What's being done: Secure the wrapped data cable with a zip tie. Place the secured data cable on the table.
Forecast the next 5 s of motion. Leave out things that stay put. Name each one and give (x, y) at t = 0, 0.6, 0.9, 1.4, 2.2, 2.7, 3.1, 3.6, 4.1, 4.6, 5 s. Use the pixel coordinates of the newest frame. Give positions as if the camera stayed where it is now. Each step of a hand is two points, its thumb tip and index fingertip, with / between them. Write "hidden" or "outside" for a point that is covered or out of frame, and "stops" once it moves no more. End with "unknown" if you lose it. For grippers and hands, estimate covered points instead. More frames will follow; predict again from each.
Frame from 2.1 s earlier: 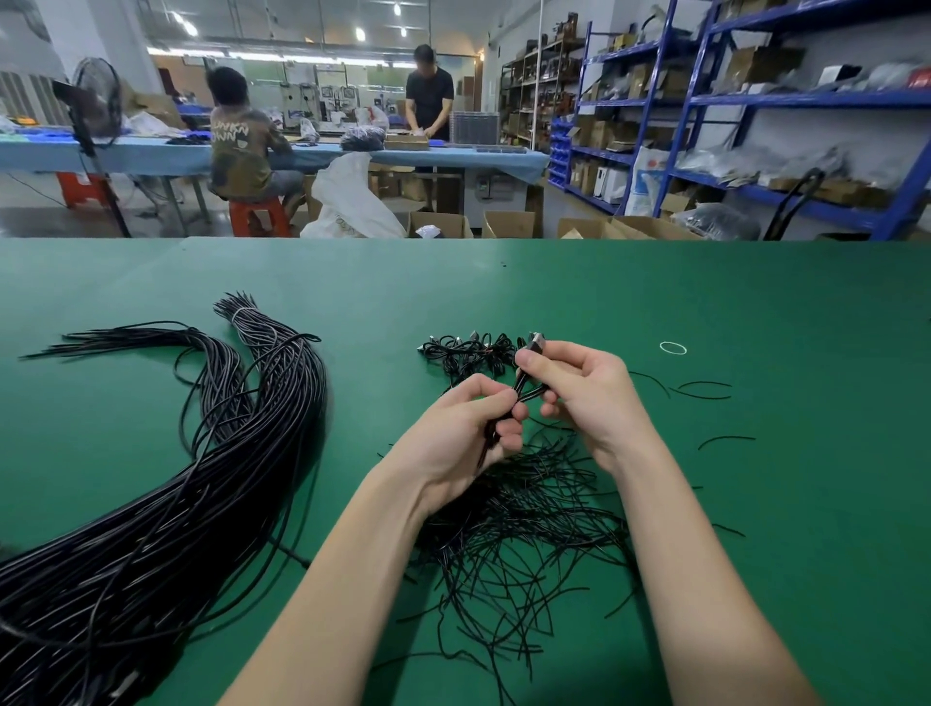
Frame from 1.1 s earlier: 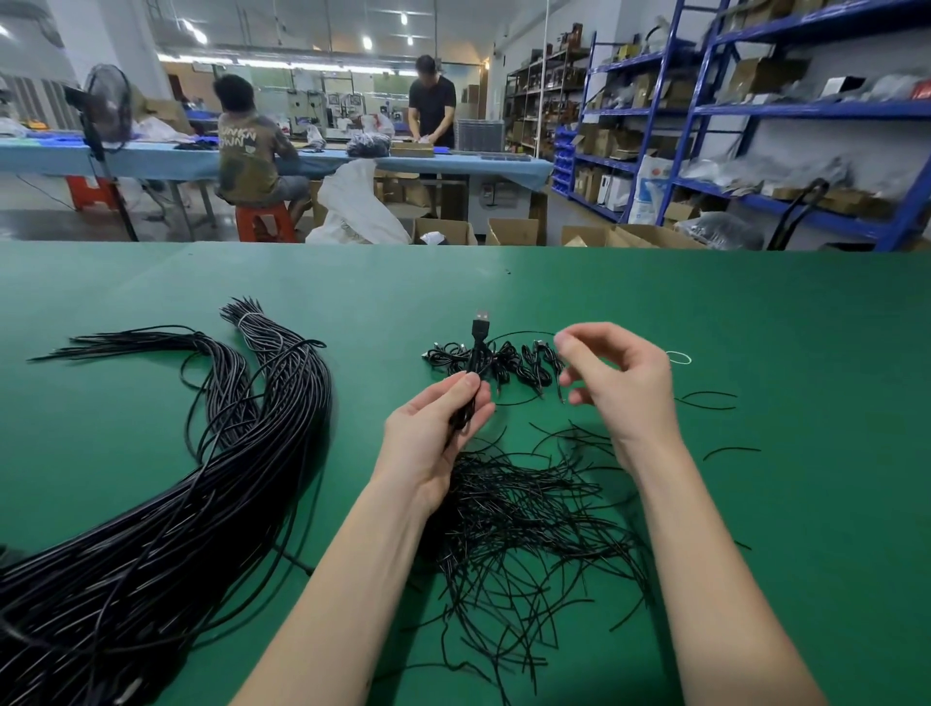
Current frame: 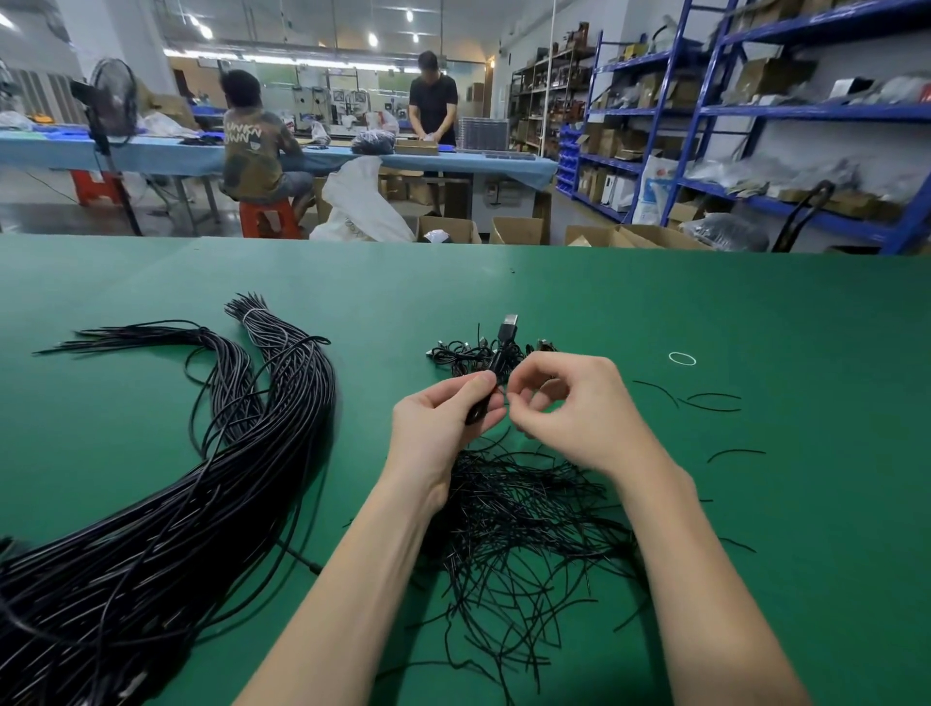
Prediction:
black USB data cable: (492, 376) (493, 372) (494, 371) (504, 366) (533, 431) (534, 445) (493, 419) (521, 399) (541, 415) (501, 386) (501, 387)
black twist tie: (502, 387) (488, 382) (491, 381) (507, 377) (529, 430) (528, 426) (495, 399) (529, 383) (534, 409) (496, 380) (496, 378)
left hand: (493, 380)/(494, 382) (485, 382)/(487, 374) (486, 375)/(488, 373) (492, 373)/(501, 367) (520, 421)/(536, 424) (529, 444)/(527, 448) (495, 417)/(506, 431) (518, 405)/(525, 403) (531, 430)/(536, 418) (503, 382)/(503, 385) (497, 388)/(497, 384)
right hand: (513, 399)/(511, 399) (488, 391)/(493, 388) (491, 386)/(494, 388) (507, 385)/(499, 391) (535, 430)/(525, 431) (524, 420)/(529, 427) (494, 372)/(494, 380) (545, 351)/(539, 356) (530, 395)/(524, 402) (500, 371)/(492, 376) (509, 378)/(497, 377)

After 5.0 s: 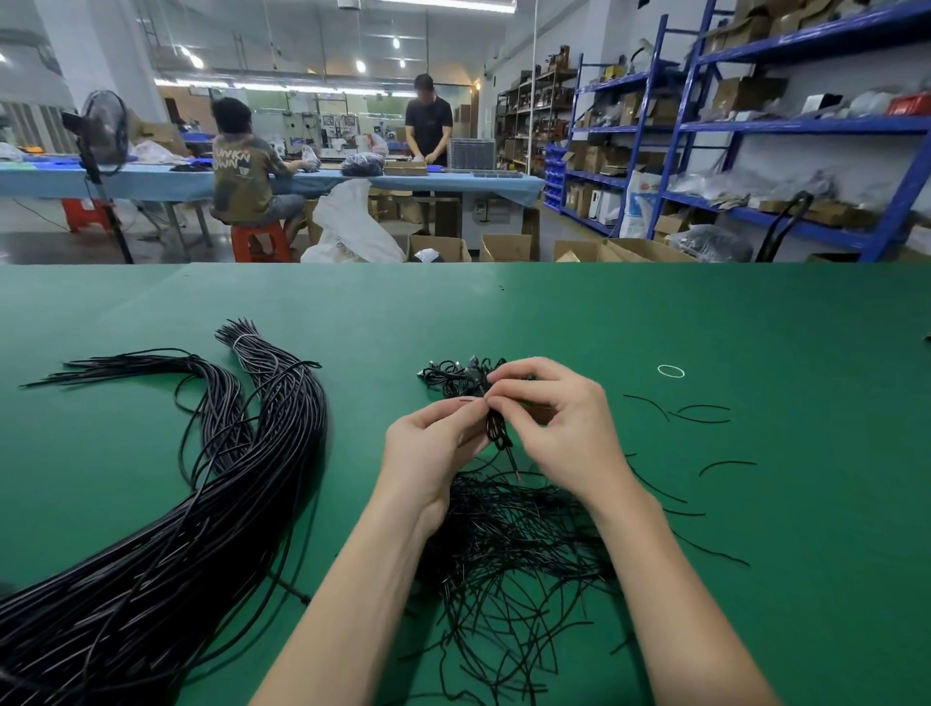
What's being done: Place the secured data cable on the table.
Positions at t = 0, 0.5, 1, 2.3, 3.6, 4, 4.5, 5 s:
black USB data cable: (490, 408) (489, 389) (489, 382) (482, 394) (481, 393) (493, 406) (470, 400) (479, 406)
black twist tie: (484, 399) (489, 389) (486, 381) (483, 404) (484, 407) (489, 423) (473, 402) (485, 412)
left hand: (487, 409)/(486, 405) (486, 394)/(484, 396) (481, 384)/(486, 383) (479, 408)/(481, 394) (480, 411)/(484, 394) (484, 426)/(488, 411) (471, 404)/(471, 402) (481, 413)/(478, 406)
right hand: (498, 398)/(486, 398) (502, 397)/(503, 396) (492, 388)/(489, 380) (482, 412)/(475, 409) (483, 396)/(481, 414) (493, 430)/(483, 431) (477, 405)/(483, 405) (487, 403)/(486, 425)

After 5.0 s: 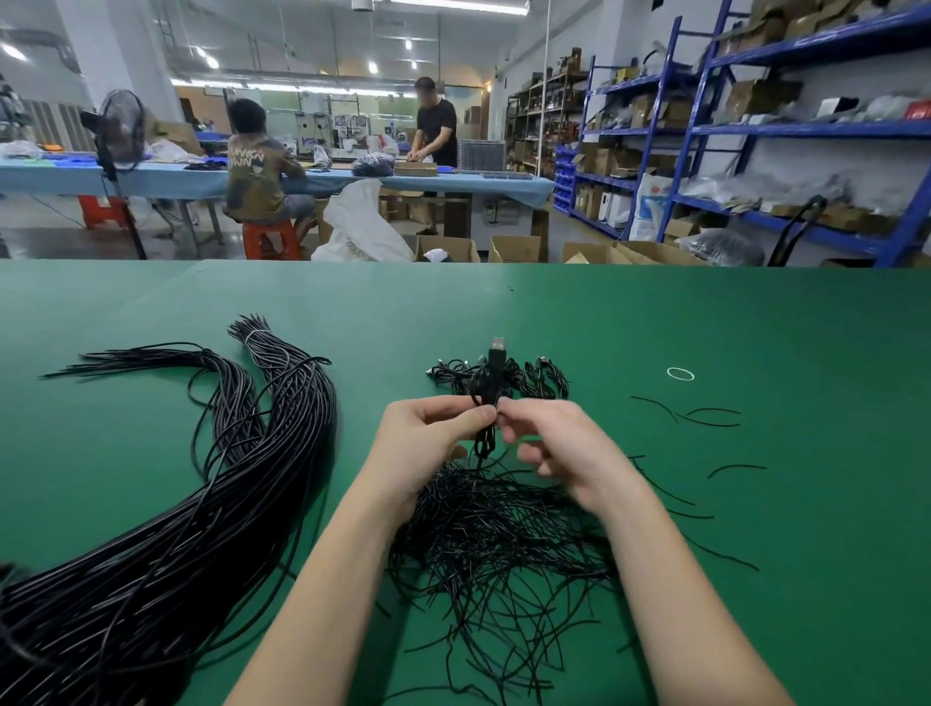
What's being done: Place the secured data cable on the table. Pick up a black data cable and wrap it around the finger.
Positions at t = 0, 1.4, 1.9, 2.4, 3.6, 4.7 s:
black USB data cable: (489, 403) (470, 404) (472, 411) (474, 395) (457, 384) (453, 383)
black twist tie: (495, 409) (478, 405) (482, 418) (480, 395) (463, 388) hidden
left hand: (491, 410)/(487, 402) (475, 406)/(470, 405) (478, 418)/(479, 423) (478, 401)/(487, 398) (461, 388)/(453, 382) (442, 403)/(450, 382)
right hand: (497, 400)/(495, 422) (484, 404)/(484, 409) (486, 430)/(489, 414) (484, 388)/(490, 399) (462, 402)/(463, 409) (497, 420)/(484, 439)

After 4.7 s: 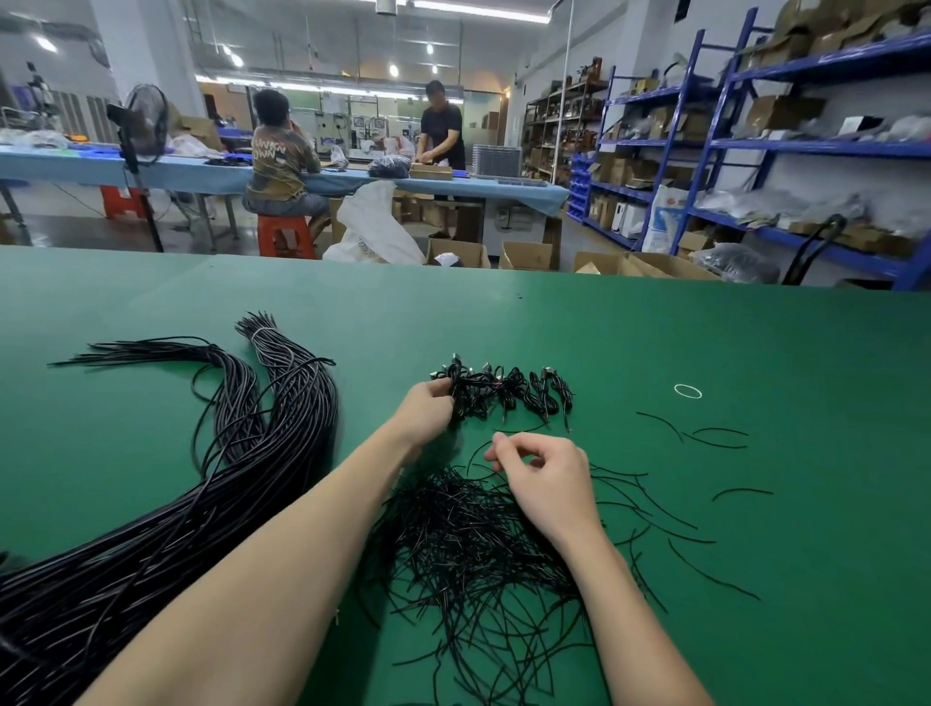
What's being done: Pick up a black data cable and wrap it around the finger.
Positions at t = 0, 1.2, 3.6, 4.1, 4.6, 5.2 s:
black USB data cable: hidden hidden (324, 341) (459, 225) (580, 270) (641, 372)
left hand: (445, 410)/(454, 389) (439, 425)/(458, 434) (303, 398)/(380, 410) (313, 402)/(374, 410) (443, 413)/(468, 440) (446, 354)/(513, 379)
right hand: (499, 432)/(485, 450) (482, 448)/(510, 422) (334, 336)/(325, 336) (484, 224)/(472, 211) (591, 265)/(576, 251) (529, 272)/(527, 295)

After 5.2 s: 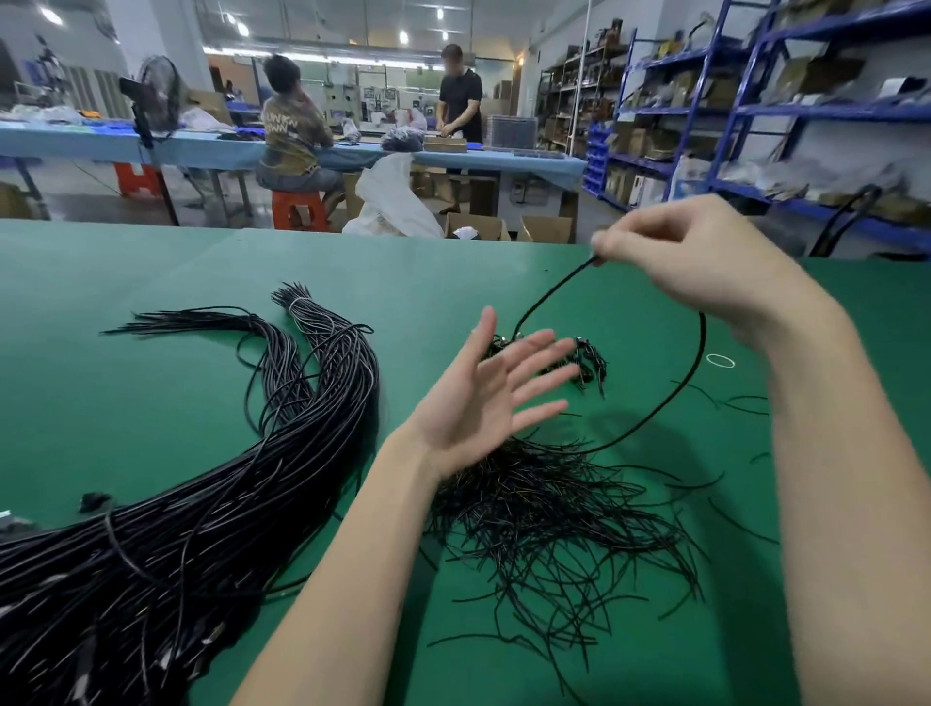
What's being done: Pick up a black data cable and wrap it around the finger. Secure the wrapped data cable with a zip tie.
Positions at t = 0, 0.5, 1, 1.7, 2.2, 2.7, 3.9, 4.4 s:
black USB data cable: (703, 328) (542, 448) (557, 438) (521, 384) (483, 372) (495, 401) (518, 423) (503, 384)
left hand: (501, 314)/(561, 341) (485, 328)/(531, 322) (471, 299)/(548, 319) (531, 339)/(591, 396) (454, 304)/(527, 325) (509, 339)/(568, 400) (527, 363)/(569, 425) (484, 329)/(533, 359)
right hand: (591, 230)/(586, 254) (606, 483)/(607, 486) (564, 437)/(578, 460) (537, 323)/(545, 350) (498, 407)/(525, 453) (534, 375)/(556, 363) (543, 394)/(567, 403) (554, 372)/(537, 374)

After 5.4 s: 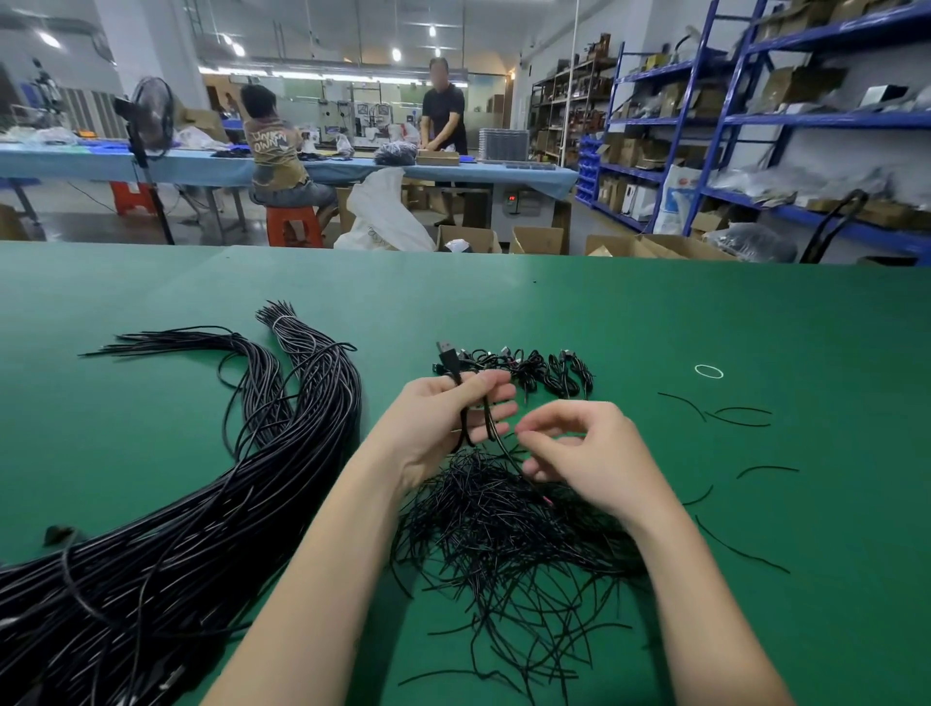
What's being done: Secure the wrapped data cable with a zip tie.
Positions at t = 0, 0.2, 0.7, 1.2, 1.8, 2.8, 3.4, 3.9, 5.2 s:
black USB data cable: (477, 410) (471, 405) (483, 405) (478, 411) (541, 448) (548, 474) (497, 387) (496, 383) (522, 406)
left hand: (493, 379)/(510, 383) (485, 371)/(501, 375) (495, 374)/(513, 380) (497, 377)/(512, 390) (562, 476)/(557, 483) (576, 429)/(599, 450) (491, 360)/(520, 365) (501, 364)/(525, 375) (527, 408)/(521, 407)
right hand: (520, 435)/(513, 429) (507, 435)/(501, 437) (508, 435)/(505, 433) (528, 393)/(531, 377) (489, 406)/(493, 420) (567, 367)/(569, 423) (483, 454)/(490, 469) (490, 438)/(507, 475) (566, 382)/(560, 396)

